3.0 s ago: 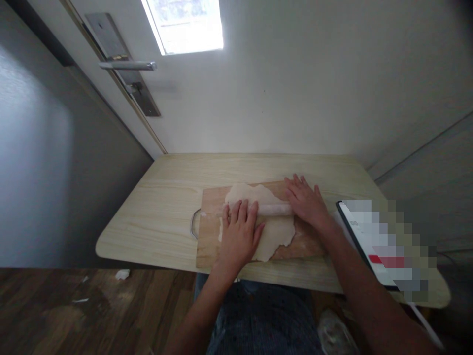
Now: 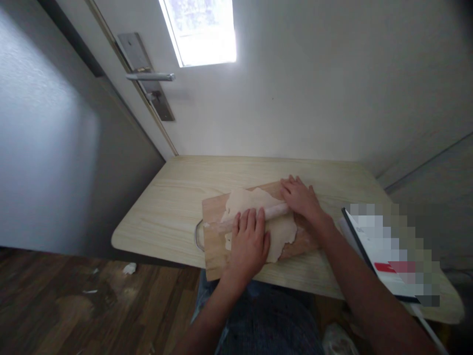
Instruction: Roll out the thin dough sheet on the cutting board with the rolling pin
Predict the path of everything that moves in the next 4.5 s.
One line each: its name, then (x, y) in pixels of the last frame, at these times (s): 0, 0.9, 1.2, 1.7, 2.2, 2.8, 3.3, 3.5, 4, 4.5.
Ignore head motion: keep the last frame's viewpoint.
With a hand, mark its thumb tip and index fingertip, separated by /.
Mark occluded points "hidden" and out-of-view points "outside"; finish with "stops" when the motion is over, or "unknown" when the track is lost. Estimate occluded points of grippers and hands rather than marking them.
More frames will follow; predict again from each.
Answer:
wooden rolling pin: (256, 216) (258, 228) (256, 226) (257, 231) (260, 231) (263, 223) (269, 211) (264, 220) (274, 208) (268, 218)
left hand: (265, 230)/(262, 209) (245, 234)/(248, 222) (240, 235)/(240, 224) (234, 242)/(240, 229) (246, 234)/(248, 219) (249, 214)/(257, 207) (260, 194)/(261, 191) (256, 210)/(256, 202) (272, 187)/(267, 175) (263, 202)/(262, 192)
right hand: (283, 188)/(281, 182) (291, 238)/(289, 226) (291, 229)/(288, 219) (292, 234)/(288, 222) (284, 249)/(287, 230) (285, 235)/(288, 220) (296, 209)/(294, 201) (292, 229)/(289, 214) (301, 202)/(298, 192) (293, 226)/(289, 210)

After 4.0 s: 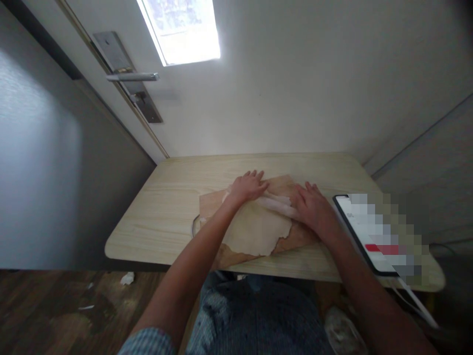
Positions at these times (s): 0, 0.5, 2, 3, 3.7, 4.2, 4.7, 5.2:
wooden rolling pin: (272, 204) (267, 214) (272, 212) (268, 215) (274, 207) (276, 201) (272, 209) (269, 215)
left hand: (269, 183)/(263, 172) (261, 198)/(259, 189) (268, 194)/(263, 193) (260, 199)/(259, 193) (267, 184)/(262, 188) (266, 176)/(265, 178) (266, 191)/(260, 188) (256, 201)/(256, 186)
right hand: (298, 196)/(294, 187) (291, 219)/(286, 204) (299, 209)/(291, 199) (297, 225)/(288, 210) (300, 205)/(293, 196) (305, 197)/(297, 189) (296, 212)/(288, 204) (293, 224)/(286, 213)

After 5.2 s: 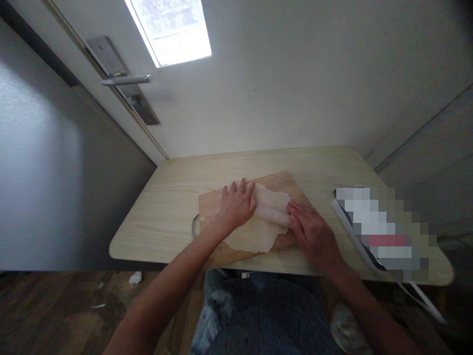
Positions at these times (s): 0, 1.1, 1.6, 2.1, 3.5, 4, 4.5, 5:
wooden rolling pin: (267, 212) (270, 196) (269, 203) (271, 203) (268, 202) (266, 202) (265, 201) (262, 199)
left hand: (253, 198)/(253, 183) (261, 172)/(258, 173) (264, 194)/(258, 187) (258, 218)/(265, 180) (255, 216)/(265, 179) (256, 215)/(261, 177) (250, 212)/(254, 181) (252, 212)/(256, 179)
right hand: (291, 220)/(285, 209) (297, 189)/(290, 183) (282, 214)/(283, 199) (280, 212)/(280, 194) (279, 214)/(278, 196) stops

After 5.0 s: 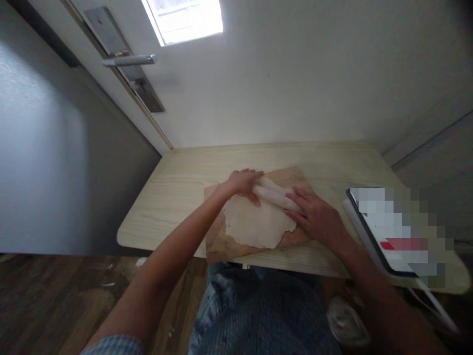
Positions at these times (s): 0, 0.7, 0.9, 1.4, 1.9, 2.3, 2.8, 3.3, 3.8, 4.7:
wooden rolling pin: (270, 195) (267, 208) (266, 206) (266, 209) (269, 211) (267, 209) (269, 205) (265, 211) (269, 205) (266, 201)
left hand: (258, 207)/(264, 174) (264, 185)/(263, 168) (265, 181)/(260, 168) (266, 176)/(259, 164) (266, 177)/(260, 163) (265, 175)/(258, 165) (263, 176)/(257, 172) (257, 177)/(253, 177) (254, 181)/(251, 181) (254, 178)/(254, 176)
right hand: (287, 210)/(287, 196) (276, 224)/(280, 204) (275, 225)/(280, 206) (274, 225)/(279, 202) (274, 225)/(279, 201) (274, 221)/(278, 198) (276, 218)/(284, 198) (273, 216)/(279, 197) (275, 211)/(281, 197) (273, 202)/(278, 185)

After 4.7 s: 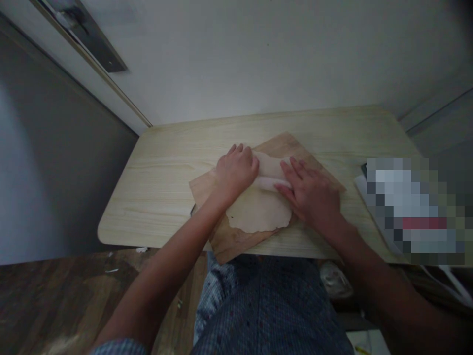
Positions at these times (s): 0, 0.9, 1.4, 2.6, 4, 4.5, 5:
wooden rolling pin: (267, 183) (269, 179) (268, 192) (266, 170) (263, 155) (266, 156) (265, 172)
thin dough sheet: (259, 192) (260, 191) (260, 192) (260, 179) (259, 184) (260, 181) (258, 180)
left hand: (253, 157)/(251, 155) (253, 159)/(250, 161) (251, 178)/(250, 162) (252, 157)/(248, 144) (263, 127)/(262, 135) (260, 131)/(258, 137) (256, 158)/(255, 156)
right hand: (276, 184)/(281, 164) (283, 174)/(281, 164) (282, 196)/(278, 178) (275, 171)/(276, 156) (269, 132)/(267, 128) (271, 132)/(268, 138) (266, 163)/(262, 150)

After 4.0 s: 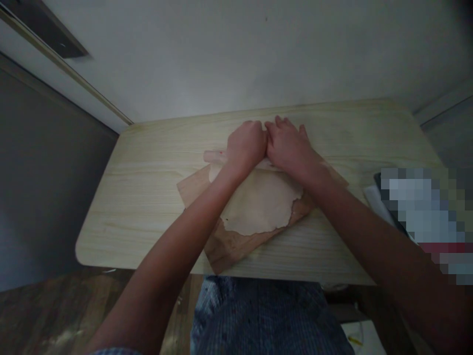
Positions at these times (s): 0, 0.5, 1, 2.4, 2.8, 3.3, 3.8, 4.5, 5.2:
wooden rolling pin: (261, 160) (264, 161) (263, 183) (264, 160) (263, 164) (257, 196) (258, 200) (260, 166) (260, 166)
left hand: (260, 128)/(259, 136) (258, 132)/(255, 138) (253, 168)/(251, 163) (261, 135)/(252, 140) (251, 143)/(247, 148) (248, 187)/(244, 180) (249, 205)/(240, 183) (250, 145)/(244, 154) (248, 143)/(243, 149)
right hand: (267, 134)/(265, 128) (270, 135)/(267, 139) (264, 175)/(260, 157) (268, 140)/(263, 139) (266, 150)/(263, 151) (256, 199)/(254, 183) (256, 215)/(251, 192) (259, 147)/(257, 150) (262, 148)/(261, 150)

